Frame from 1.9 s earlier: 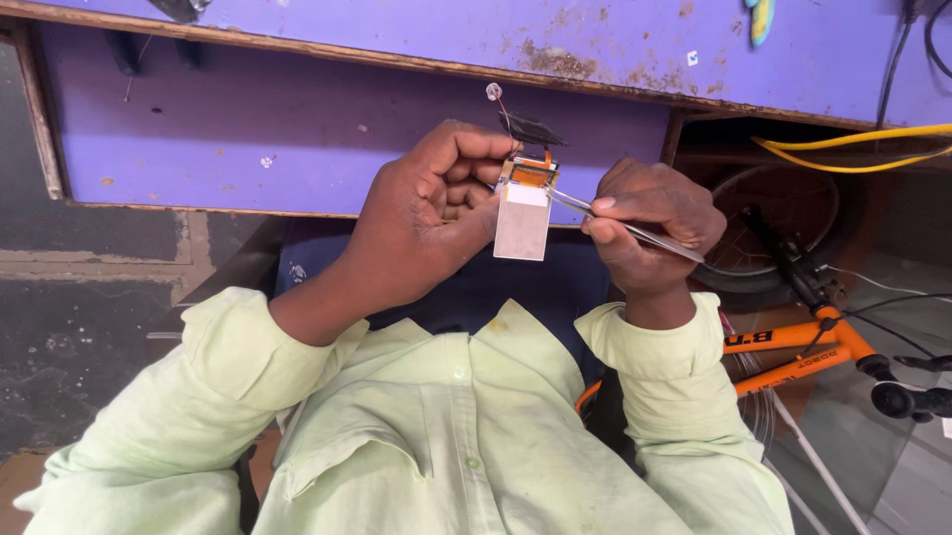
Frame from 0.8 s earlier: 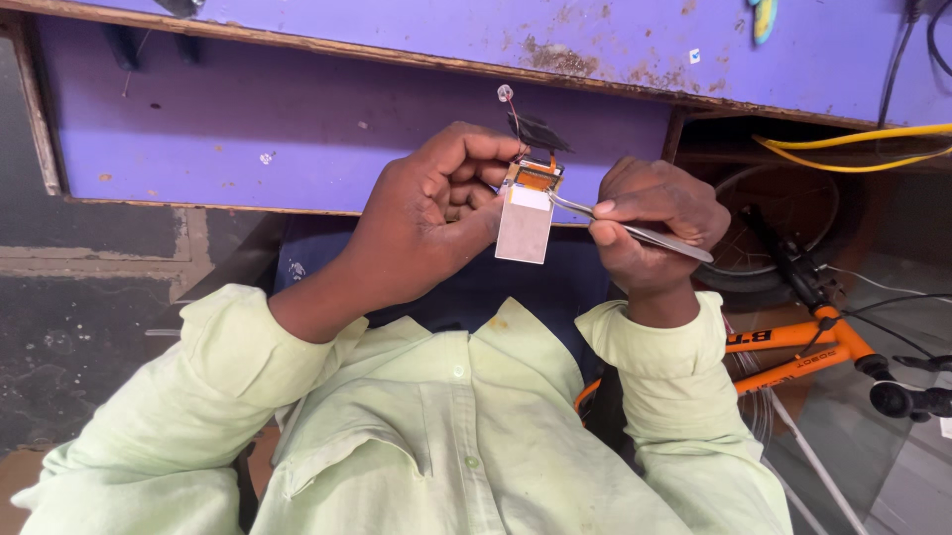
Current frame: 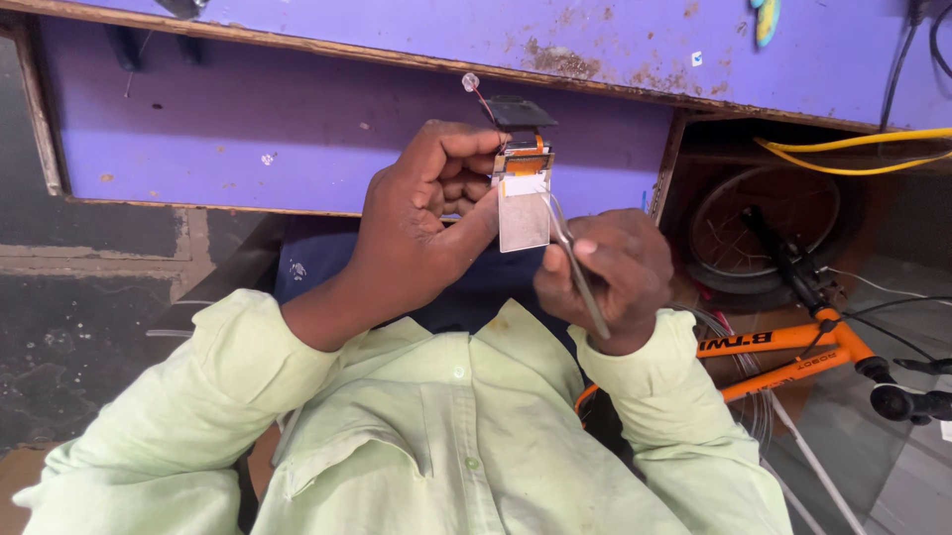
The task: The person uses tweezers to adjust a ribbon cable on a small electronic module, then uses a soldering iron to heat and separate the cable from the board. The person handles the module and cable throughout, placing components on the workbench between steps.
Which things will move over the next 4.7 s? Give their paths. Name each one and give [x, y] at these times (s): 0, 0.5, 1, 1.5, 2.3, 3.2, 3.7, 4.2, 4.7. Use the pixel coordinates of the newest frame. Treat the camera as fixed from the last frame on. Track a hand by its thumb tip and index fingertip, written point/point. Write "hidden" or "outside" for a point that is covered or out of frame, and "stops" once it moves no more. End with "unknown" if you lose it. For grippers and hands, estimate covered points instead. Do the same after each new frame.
curved metal tweezers: [576, 270] [573, 261] [574, 263] [575, 263] [572, 260] [572, 259] [571, 259] [569, 260] [601, 257]
left hand: [506, 196]/[498, 145] [507, 198]/[499, 147] [507, 199]/[499, 145] [505, 202]/[501, 146] [505, 197]/[501, 147] [505, 196]/[500, 146] [503, 195]/[499, 146] [501, 199]/[499, 148] [487, 206]/[498, 148]
right hand: [546, 245]/[592, 244] [543, 229]/[581, 239] [538, 225]/[574, 236] [537, 219]/[573, 231] [539, 226]/[575, 236] [540, 227]/[577, 238] [532, 218]/[568, 232] [531, 219]/[561, 234] [559, 232]/[585, 214]

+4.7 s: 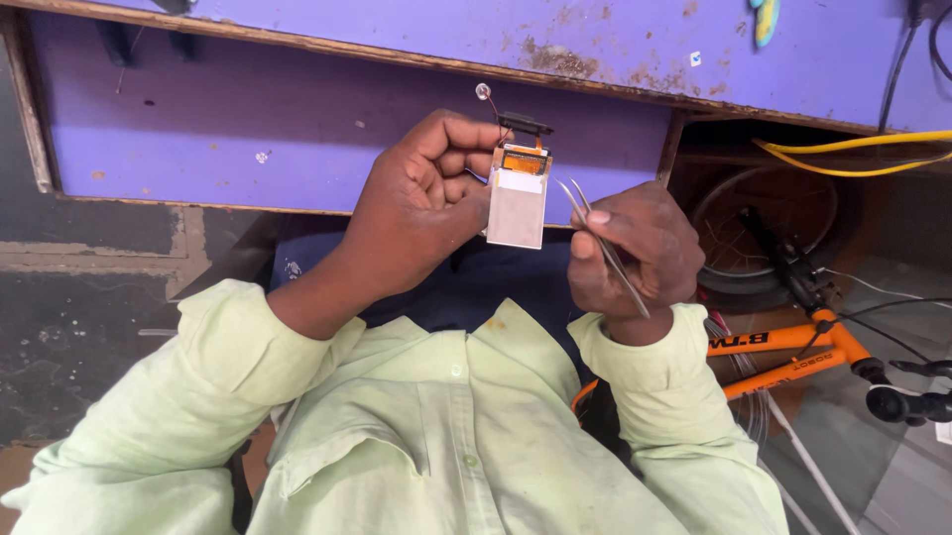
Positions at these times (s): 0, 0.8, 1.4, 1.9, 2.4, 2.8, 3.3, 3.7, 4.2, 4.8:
right hand: [565, 223]/[592, 205] [566, 223]/[600, 207] [564, 225]/[591, 202] [562, 216]/[585, 193] [555, 211]/[583, 190] [547, 215]/[577, 198] [550, 217]/[580, 195] [550, 215]/[580, 193] [552, 213]/[579, 191] [554, 215]/[583, 198]

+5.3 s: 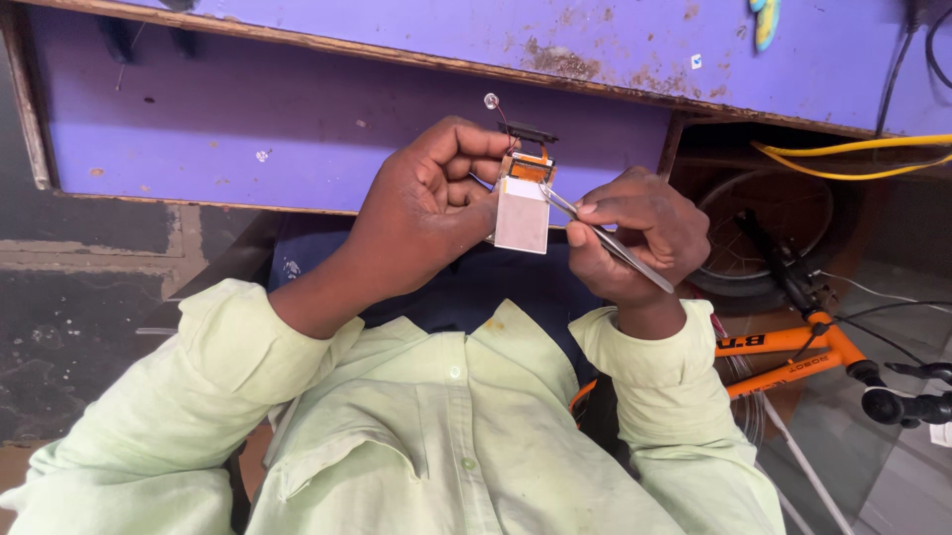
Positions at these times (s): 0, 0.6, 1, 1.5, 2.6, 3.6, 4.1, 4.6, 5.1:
small phone board with display and orange ribbon cable: [524, 195] [525, 181] [514, 179] [624, 204] [655, 346] [662, 345] [651, 332] [651, 319] [652, 315]
curved metal tweezers: [607, 239] [625, 227] [630, 204] [875, 260] [914, 363] [883, 351] [865, 321] [821, 240] [871, 287]
left hand: [506, 205]/[510, 149] [498, 189]/[507, 135] [486, 184]/[503, 136] [592, 209]/[597, 123] [619, 352]/[635, 243] [629, 359]/[645, 246] [619, 339]/[631, 234] [621, 322]/[631, 219] [623, 320]/[636, 217]
right hand: [552, 214]/[581, 196] [591, 205]/[608, 187] [594, 199]/[613, 167] [893, 307]/[825, 231] [934, 411]/[837, 311] [899, 390]/[829, 306] [892, 342]/[807, 276] [868, 244]/[778, 236] [892, 314]/[813, 252]

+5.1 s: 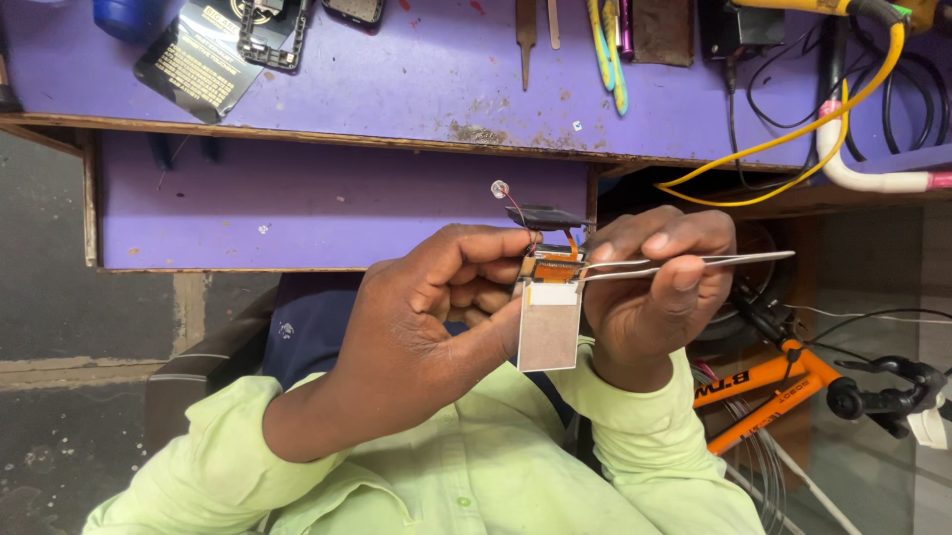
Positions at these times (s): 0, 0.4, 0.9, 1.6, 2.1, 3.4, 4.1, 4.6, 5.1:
small phone board with display and orange ribbon cable: [550, 302] [551, 301] [548, 302] [548, 295] [546, 293] [542, 291] [542, 301] [544, 321] [547, 329]
curved metal tweezers: [687, 263] [686, 261] [674, 235] [681, 249] [681, 254] [669, 238] [686, 222] [687, 296] [691, 301]
left hand: [530, 307]/[529, 239] [531, 307]/[528, 239] [530, 304]/[527, 241] [527, 299]/[525, 233] [524, 297]/[521, 231] [519, 295]/[518, 228] [520, 308]/[524, 240] [516, 324]/[528, 257] [521, 332]/[534, 267]
right hand: [693, 274]/[657, 249] [684, 270]/[655, 246] [665, 239]/[642, 233] [686, 276]/[656, 234] [663, 286]/[661, 237] [685, 266]/[662, 237] [691, 239]/[687, 211] [659, 320]/[671, 274] [666, 323]/[677, 281]

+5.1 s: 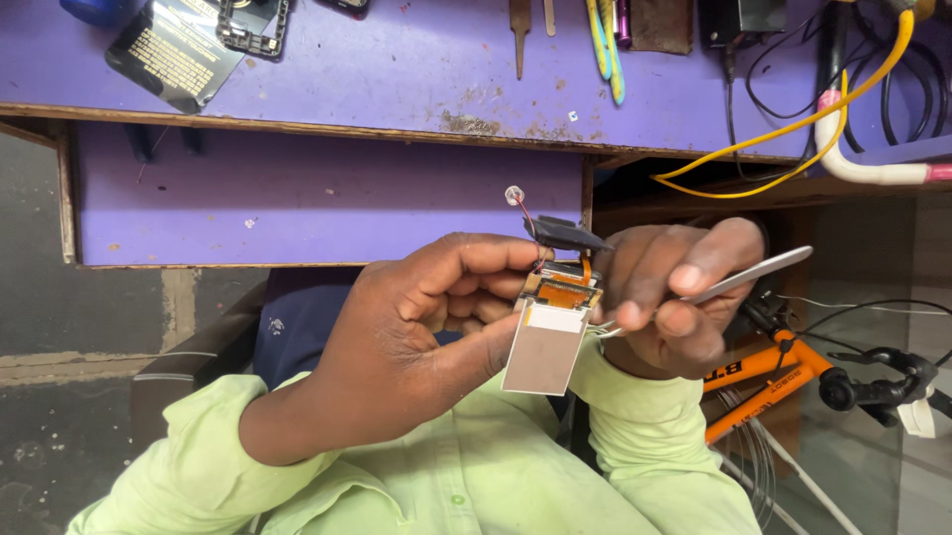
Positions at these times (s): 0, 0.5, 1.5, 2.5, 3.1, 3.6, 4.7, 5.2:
small phone board with display and orange ribbon cable: [552, 322] [550, 323] [416, 64] [382, 54] [462, 175] [479, 210] [488, 232] [491, 238]
curved metal tweezers: [702, 294] [708, 293] [587, 156] [619, 125] [600, 109] [586, 93] [567, 108] [567, 108]
left hand: [525, 326]/[539, 259] [520, 327]/[537, 253] [403, 64]/[395, 4] [337, 24]/outside [476, 217]/[476, 112] [489, 252]/[504, 157] [491, 262]/[505, 180] [490, 272]/[506, 194]
right hand: [675, 317]/[688, 274] [693, 318]/[699, 277] [562, 138]/[571, 126] [585, 126]/[598, 110] [589, 115]/[606, 110] [572, 129]/[607, 110] [516, 254]/[537, 227] [515, 262]/[543, 238]

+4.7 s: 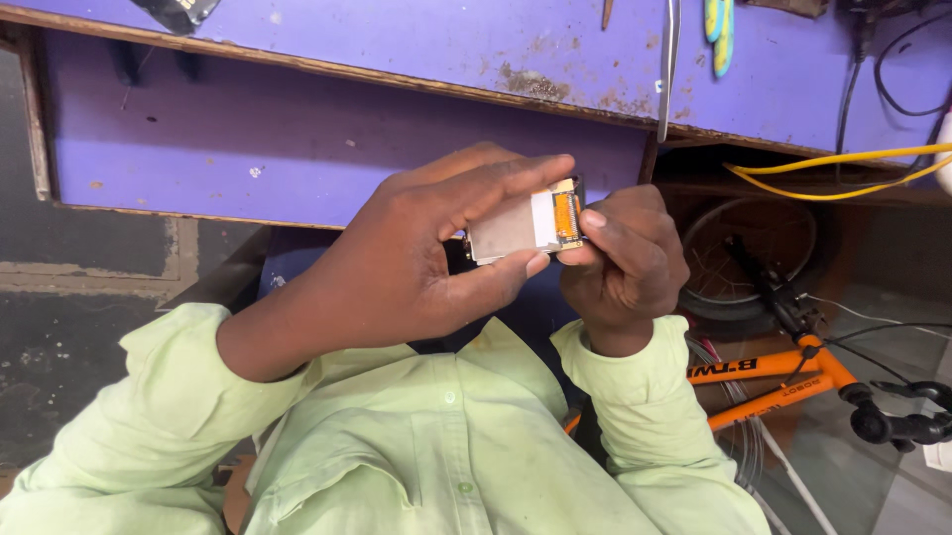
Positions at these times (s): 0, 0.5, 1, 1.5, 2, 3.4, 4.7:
small phone board with display and orange ribbon cable: [530, 221] [533, 231] [534, 227] [532, 222] [528, 204] [544, 248] [542, 251]
left hand: [530, 263]/[566, 161] [527, 275]/[567, 181] [520, 275]/[563, 179] [523, 273]/[556, 169] [519, 246]/[540, 133] [499, 266]/[517, 200] [504, 289]/[514, 204]
right hand: [558, 250]/[590, 221] [555, 260]/[596, 236] [562, 258]/[599, 232] [557, 252]/[595, 231] [537, 239]/[591, 198] [522, 313]/[587, 224] [524, 311]/[587, 222]

